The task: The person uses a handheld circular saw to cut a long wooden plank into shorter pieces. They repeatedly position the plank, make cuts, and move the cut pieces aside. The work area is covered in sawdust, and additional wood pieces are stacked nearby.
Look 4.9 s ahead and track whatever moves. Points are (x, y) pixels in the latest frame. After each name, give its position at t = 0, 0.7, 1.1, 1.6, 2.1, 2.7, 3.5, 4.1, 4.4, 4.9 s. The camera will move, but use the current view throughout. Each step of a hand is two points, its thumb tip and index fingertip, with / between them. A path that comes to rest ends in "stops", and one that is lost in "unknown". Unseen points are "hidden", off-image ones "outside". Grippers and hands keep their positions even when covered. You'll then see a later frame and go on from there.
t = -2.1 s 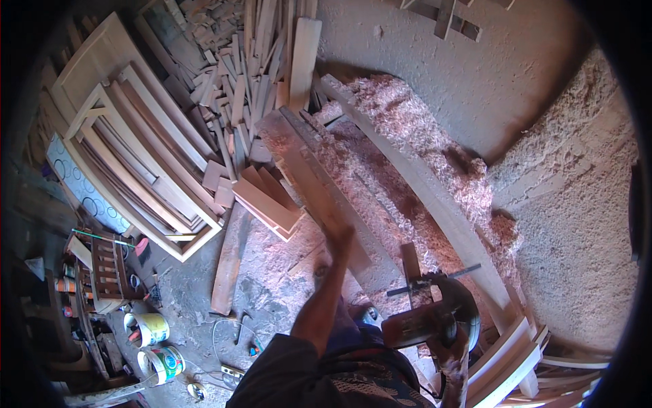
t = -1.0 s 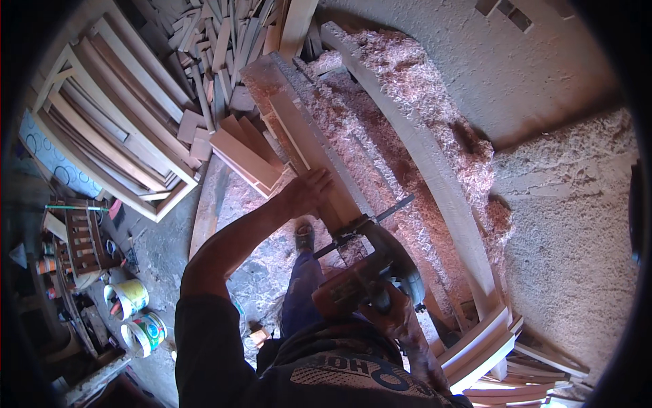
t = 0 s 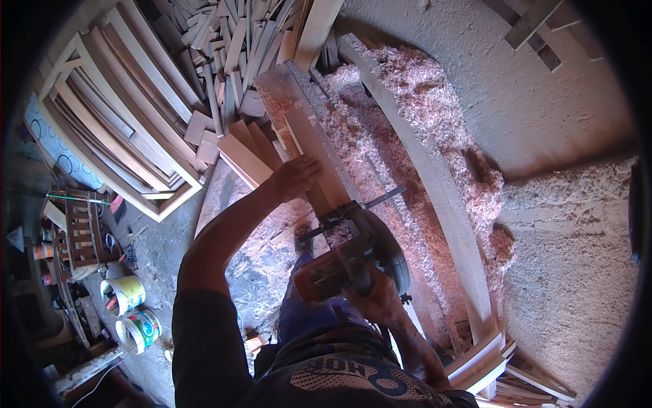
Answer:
handheld circular saw: (354, 255) (318, 184) (298, 143) (274, 98) (322, 108) (438, 327) (438, 341) (433, 331) (435, 331) (419, 315)
short wooden plank: (319, 163) (299, 143) (299, 143) (299, 143) (299, 143) (350, 205) (332, 201) (337, 195) (340, 202) (323, 183)
left hand: (305, 188)/(322, 168) (266, 206)/(280, 207) (247, 160)/(261, 158) (232, 113)/(242, 113) (249, 132)/(265, 131) (348, 226)/(326, 201) (317, 201)/(306, 186) (360, 215)/(332, 194) (363, 221)/(332, 204) (334, 190)/(309, 175)
right hand: (346, 289)/(353, 264) (305, 209)/(312, 188) (285, 157)/(291, 144) (260, 104)/(266, 101) (319, 123)/(320, 102) (433, 346)/(439, 323) (436, 362)/(448, 334) (435, 355)/(446, 326) (435, 354)/(446, 325) (409, 354)/(423, 330)

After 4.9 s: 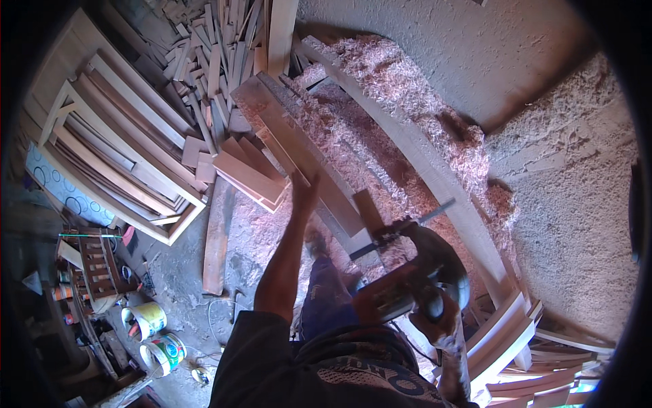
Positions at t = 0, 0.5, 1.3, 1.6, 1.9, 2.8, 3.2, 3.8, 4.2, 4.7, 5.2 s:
handheld circular saw: (416, 273) (371, 270) (369, 262) (355, 244) (336, 216) (307, 171) (285, 140) (253, 101) (243, 81) (404, 214) (427, 311)
short wooden plank: (311, 171) (312, 162) (315, 164) (314, 162) (310, 156) (308, 159) (308, 159) (308, 159) (308, 159) (308, 159) (313, 178)
left hand: (320, 173)/(297, 166) (319, 221)/(334, 192) (325, 204)/(336, 190) (316, 192)/(326, 176) (301, 175)/(310, 156) (263, 195)/(277, 194) (243, 162)/(257, 162) (219, 122)/(233, 123) (214, 105)/(221, 110) (330, 202)/(324, 198) (351, 189)/(308, 176)
right hand: (413, 317)/(423, 289) (369, 302)/(375, 272) (364, 296)/(372, 268) (354, 276)/(358, 248) (334, 248)/(340, 223) (297, 191)/(298, 171) (275, 154)/(278, 142) (244, 111)/(244, 106) (250, 95)/(248, 82) (396, 241)/(405, 220) (418, 331)/(425, 311)

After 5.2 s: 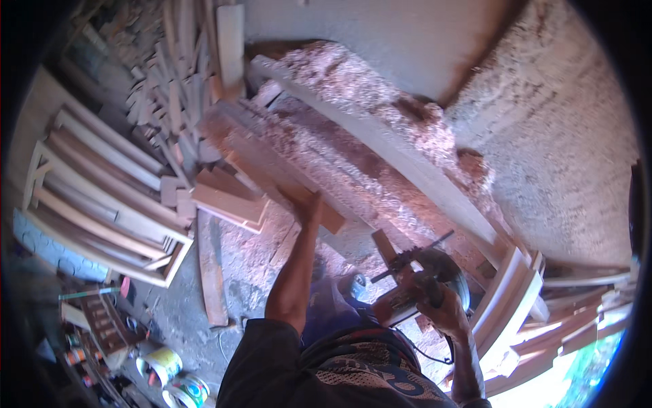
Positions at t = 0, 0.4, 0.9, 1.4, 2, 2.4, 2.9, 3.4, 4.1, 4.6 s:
handheld circular saw: (425, 286) (412, 291) (398, 295) (402, 322) (399, 386) (408, 401) (427, 374) (416, 308) (434, 286) (414, 261)
short wooden plank: (285, 191) (268, 225) (218, 213) (222, 202) stops
short wooden plank: (496, 296) (496, 296) (496, 296) (496, 296) (496, 296) (491, 300) (370, 215) (293, 195) (295, 196) (283, 186)
left hand: (322, 191)/(279, 189) (255, 247)/(267, 240) (222, 213)/(214, 213) (307, 177)/(303, 167) (471, 290)/(461, 284) (473, 292)/(464, 285) (346, 214)/(342, 214) (321, 210)/(280, 196) (327, 208)/(299, 209) (295, 183)/(270, 185)
right hand: (422, 306)/(423, 286) (416, 312)/(415, 287) (398, 318)/(404, 293) (384, 333)/(395, 327) (387, 393)/(390, 389) (399, 404)/(404, 400) (418, 388)/(428, 375) (420, 332)/(430, 298) (439, 305)/(439, 282) (420, 296)/(421, 269)

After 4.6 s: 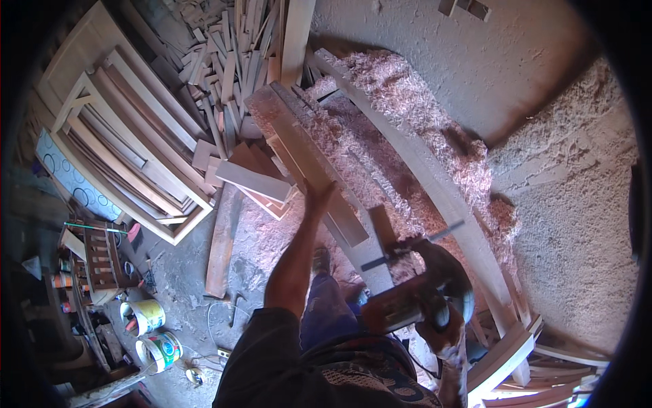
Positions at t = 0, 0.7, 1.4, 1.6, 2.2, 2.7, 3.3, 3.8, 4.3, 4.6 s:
handheld circular saw: (423, 291) (370, 273) (365, 268) (358, 257) (320, 198) (299, 162) (270, 118) (255, 92) (389, 196) (434, 290)
short wooden plank: (319, 182) (320, 175) (321, 172) (320, 169) (311, 156) (305, 163) (305, 163) (305, 163) (326, 177) (345, 193)
left hand: (331, 182)/(306, 177) (322, 226)/(336, 196) (323, 207)/(335, 194) (317, 201)/(330, 186) (290, 173)/(288, 149) (260, 184)/(271, 186) (237, 137)/(248, 137) (226, 112)/(233, 113) (326, 177)/(298, 172) (344, 205)/(322, 192)
right hand: (417, 326)/(427, 301) (361, 305)/(370, 280) (362, 300)/(368, 275) (354, 288)/(361, 264) (313, 223)/(322, 202) (286, 174)/(292, 159) (261, 127)/(264, 122) (254, 99)/(254, 93) (390, 219)/(391, 203) (431, 305)/(437, 286)

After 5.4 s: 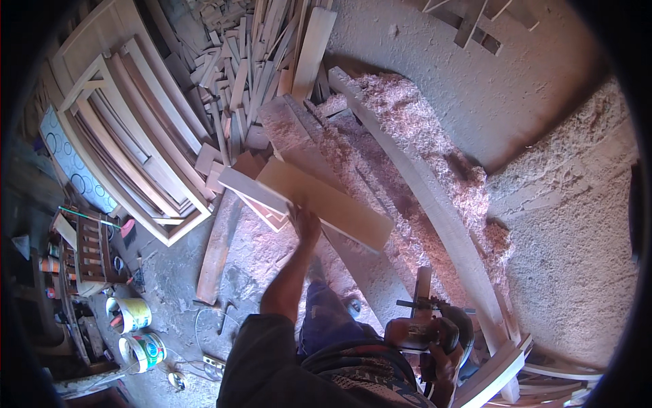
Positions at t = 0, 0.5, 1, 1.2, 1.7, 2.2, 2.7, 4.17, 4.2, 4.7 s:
handheld circular saw: (431, 330) (428, 332) (434, 322) (436, 312) (384, 290) (377, 285) (373, 281) (322, 198) (322, 194) (294, 157)
short wooden plank: (324, 204) (326, 204) (335, 209) (319, 191) (320, 188) (322, 188) (320, 188) (312, 179) stops
left hand: (311, 210)/(298, 197) (334, 199)/(303, 201) (348, 206)/(310, 193) (334, 190)/(296, 177) (310, 216)/(316, 188) (328, 228)/(338, 214) (325, 231)/(338, 214) (273, 220)/(284, 225) (277, 217)/(288, 221) (255, 171)/(267, 173)
right hand: (433, 347)/(441, 322) (432, 348)/(440, 324) (436, 342)/(444, 315) (435, 338)/(441, 311) (387, 323)/(392, 299) (377, 313)/(382, 289) (369, 312)/(375, 287) (312, 216)/(318, 202) (310, 212)/(316, 198) (285, 166)/(289, 157)

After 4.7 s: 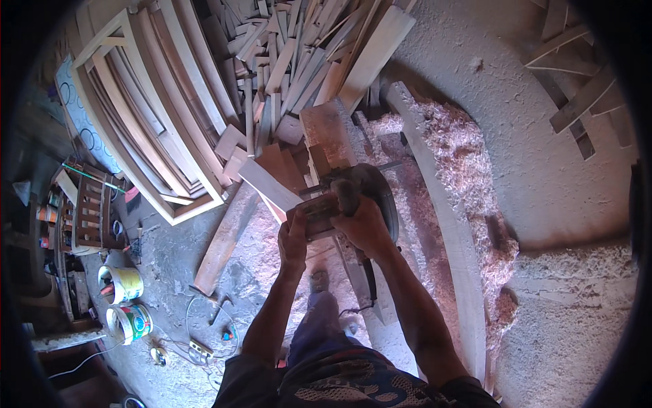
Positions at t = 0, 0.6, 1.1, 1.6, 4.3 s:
handheld circular saw: (346, 204) (314, 138) (359, 163) (440, 362) outside
left hand: (296, 210)/(308, 210) (274, 147)/(285, 149) (316, 186)/(309, 178) (367, 266)/(348, 252) outside
right hand: (335, 219)/(341, 205) (308, 146)/(312, 143) (362, 196)/(365, 180) (428, 381)/(437, 368) outside

